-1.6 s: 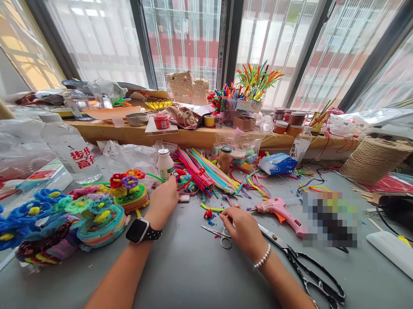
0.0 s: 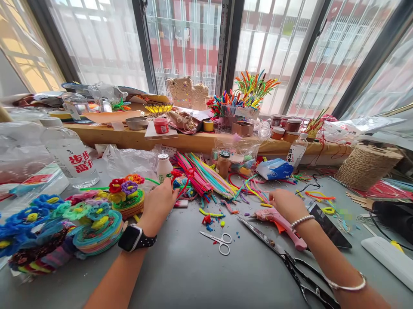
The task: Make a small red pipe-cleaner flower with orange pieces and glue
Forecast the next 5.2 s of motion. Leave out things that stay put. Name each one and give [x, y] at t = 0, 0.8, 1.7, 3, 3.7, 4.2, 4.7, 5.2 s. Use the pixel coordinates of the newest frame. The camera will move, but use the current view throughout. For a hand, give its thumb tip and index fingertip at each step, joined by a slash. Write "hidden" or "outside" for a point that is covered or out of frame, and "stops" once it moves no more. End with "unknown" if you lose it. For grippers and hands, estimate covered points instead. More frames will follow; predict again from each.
red pipe-cleaner flower: [176, 176] [206, 188] [202, 188] [217, 194] [216, 191] [223, 195] [215, 191] [212, 189]
small yellow-orange pipe-cleaner piece: hidden [220, 208] [215, 215] [222, 210] [225, 208] [227, 211] stops
left hand: [175, 189]/[171, 189] [220, 214]/[207, 209] [213, 214]/[200, 207] [218, 210]/[209, 215] [226, 212]/[219, 213] [224, 213]/[220, 216] [230, 216]/[213, 215] [227, 214]/[216, 212]
right hand: [272, 204]/[273, 205] [221, 206]/[222, 200] [221, 212]/[218, 215] [225, 211]/[223, 215] [227, 211]/[226, 212] [230, 207]/[230, 220] [233, 207]/[233, 220] [240, 204]/[238, 220]

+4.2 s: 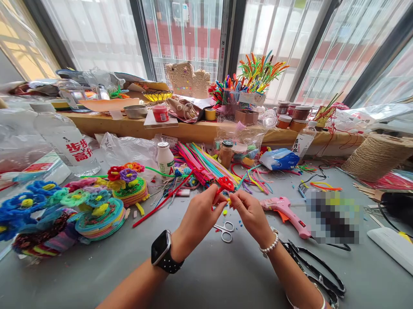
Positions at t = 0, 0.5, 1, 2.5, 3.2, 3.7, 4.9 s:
red pipe-cleaner flower: [225, 184] [216, 179] [214, 177] [188, 165] [202, 176] [201, 175] [209, 181]
small yellow-orange pipe-cleaner piece: [229, 199] [230, 201] [232, 200] [206, 179] [218, 197] [216, 194] [217, 205]
small silver scissors: [221, 228] [221, 228] [221, 228] [231, 215] [224, 222] [225, 214] [228, 225]
left hand: [225, 202]/[221, 204] [232, 204]/[215, 203] [229, 202]/[217, 200] [205, 183]/[189, 184] [215, 203]/[199, 197] [214, 201]/[200, 197] [215, 212]/[202, 201]
right hand: [232, 195]/[232, 208] [235, 195]/[236, 208] [242, 192]/[241, 209] [238, 220]/[239, 228] [218, 235]/[228, 241] [220, 223]/[234, 237] [228, 245]/[244, 243]

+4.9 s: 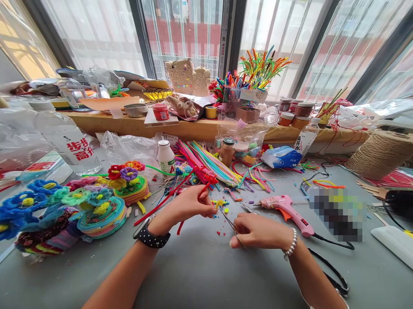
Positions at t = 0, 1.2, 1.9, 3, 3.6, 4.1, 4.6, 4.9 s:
red pipe-cleaner flower: [210, 179] [204, 173] [201, 170] [206, 175] [201, 170] [207, 175] [205, 174] [208, 177]
small yellow-orange pipe-cleaner piece: [219, 203] [219, 200] [215, 192] [216, 201] [218, 194] [216, 202] stops
small silver scissors: [230, 223] [231, 212] [228, 209] [226, 214] [226, 209] [224, 214] [221, 216] [220, 216]
left hand: [216, 211]/[203, 199] [217, 199]/[202, 192] [214, 193]/[206, 192] [218, 203]/[204, 195] [217, 194]/[203, 190] [214, 204]/[206, 198] stops
right hand: [230, 244]/[246, 241] [228, 225]/[247, 230] [223, 221]/[240, 229] [220, 227]/[239, 234] [221, 222]/[239, 230] [219, 222]/[233, 243] [219, 215]/[232, 241] [222, 212]/[230, 244]

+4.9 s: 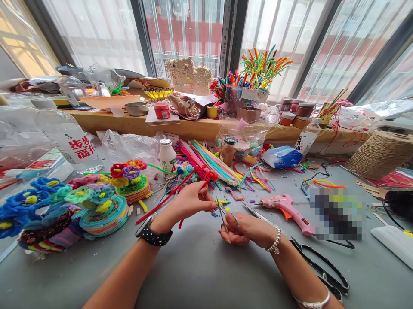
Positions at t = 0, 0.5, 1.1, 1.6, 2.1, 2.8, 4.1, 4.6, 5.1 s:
red pipe-cleaner flower: [210, 176] [198, 171] [208, 170] [206, 170] [196, 164] [219, 178] [223, 177] [227, 181] [234, 189]
small yellow-orange pipe-cleaner piece: [217, 203] [206, 197] [224, 200] [223, 195] [213, 183] [226, 202] [230, 197] stops
small silver scissors: [222, 215] [227, 206] [232, 206] [231, 205] [228, 204] [222, 221] stops
left hand: [215, 206]/[207, 199] [204, 197]/[199, 195] [225, 199]/[206, 191] [223, 192]/[203, 190] [216, 185]/[199, 184] [230, 207]/[222, 205] [228, 197]/[225, 197] [229, 200]/[227, 198] [229, 200]/[228, 198]
right hand: [224, 211]/[232, 243] [227, 209]/[243, 229] [239, 205]/[249, 231] [238, 207]/[248, 231] [224, 223]/[243, 226] [228, 202]/[227, 206] [232, 198]/[231, 200] [234, 200]/[232, 201] [234, 200]/[231, 204]

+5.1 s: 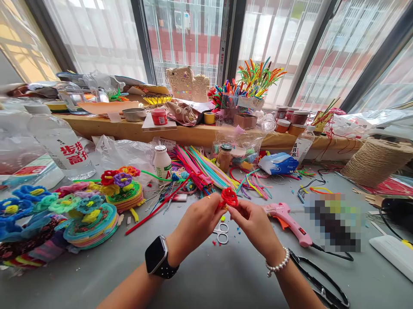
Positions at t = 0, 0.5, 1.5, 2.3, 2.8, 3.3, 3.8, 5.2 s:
red pipe-cleaner flower: [229, 197] [219, 187] [220, 187] [212, 181] [212, 181] [208, 181] [201, 177] [231, 197]
small yellow-orange pipe-cleaner piece: [226, 207] [226, 206] [228, 210] [231, 203] [228, 206] [226, 205] [231, 201] [241, 197]
left hand: [223, 209]/[222, 207] [224, 207]/[220, 206] [226, 211]/[221, 211] [222, 202]/[211, 205] [226, 208]/[215, 207] [228, 205]/[213, 205] [210, 190]/[207, 197] [225, 205]/[230, 205]
right hand: [229, 209]/[226, 214] [232, 206]/[227, 206] [228, 206]/[229, 216] [235, 198]/[233, 209] [230, 204]/[228, 215] [229, 204]/[227, 214] [234, 200]/[233, 209] [249, 201]/[252, 193]

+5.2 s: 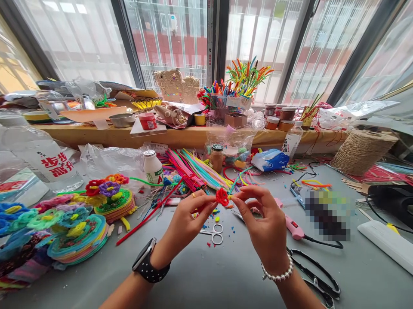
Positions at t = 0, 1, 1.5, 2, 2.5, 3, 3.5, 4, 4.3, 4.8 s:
red pipe-cleaner flower: [222, 197] [222, 200] [219, 196] [216, 194] [216, 194] [216, 195] [213, 193] [196, 180] [198, 181] [195, 178]
small yellow-orange pipe-cleaner piece: [230, 197] [224, 203] [240, 190] [293, 233] [293, 231] [291, 230] [268, 219] [185, 240] stops
small silver scissors: [210, 233] [210, 233] [210, 233] [210, 233] [210, 233] [210, 233] [210, 233] [210, 233] [208, 233] [222, 220]
left hand: [216, 206]/[221, 206] [218, 208]/[222, 209] [214, 205]/[217, 205] [213, 203]/[215, 202] [213, 203]/[214, 203] [214, 203]/[216, 203] [210, 200]/[212, 199] [196, 189]/[197, 186] [197, 190]/[199, 186] [194, 187]/[195, 184]
right hand: [239, 201]/[241, 193] [232, 204]/[231, 198] [248, 193]/[247, 189] [300, 230]/[299, 227] [301, 231]/[299, 231] [302, 230]/[298, 232] [275, 221]/[275, 225] [199, 234]/[197, 233] [220, 236]/[218, 232] [230, 222]/[230, 225]

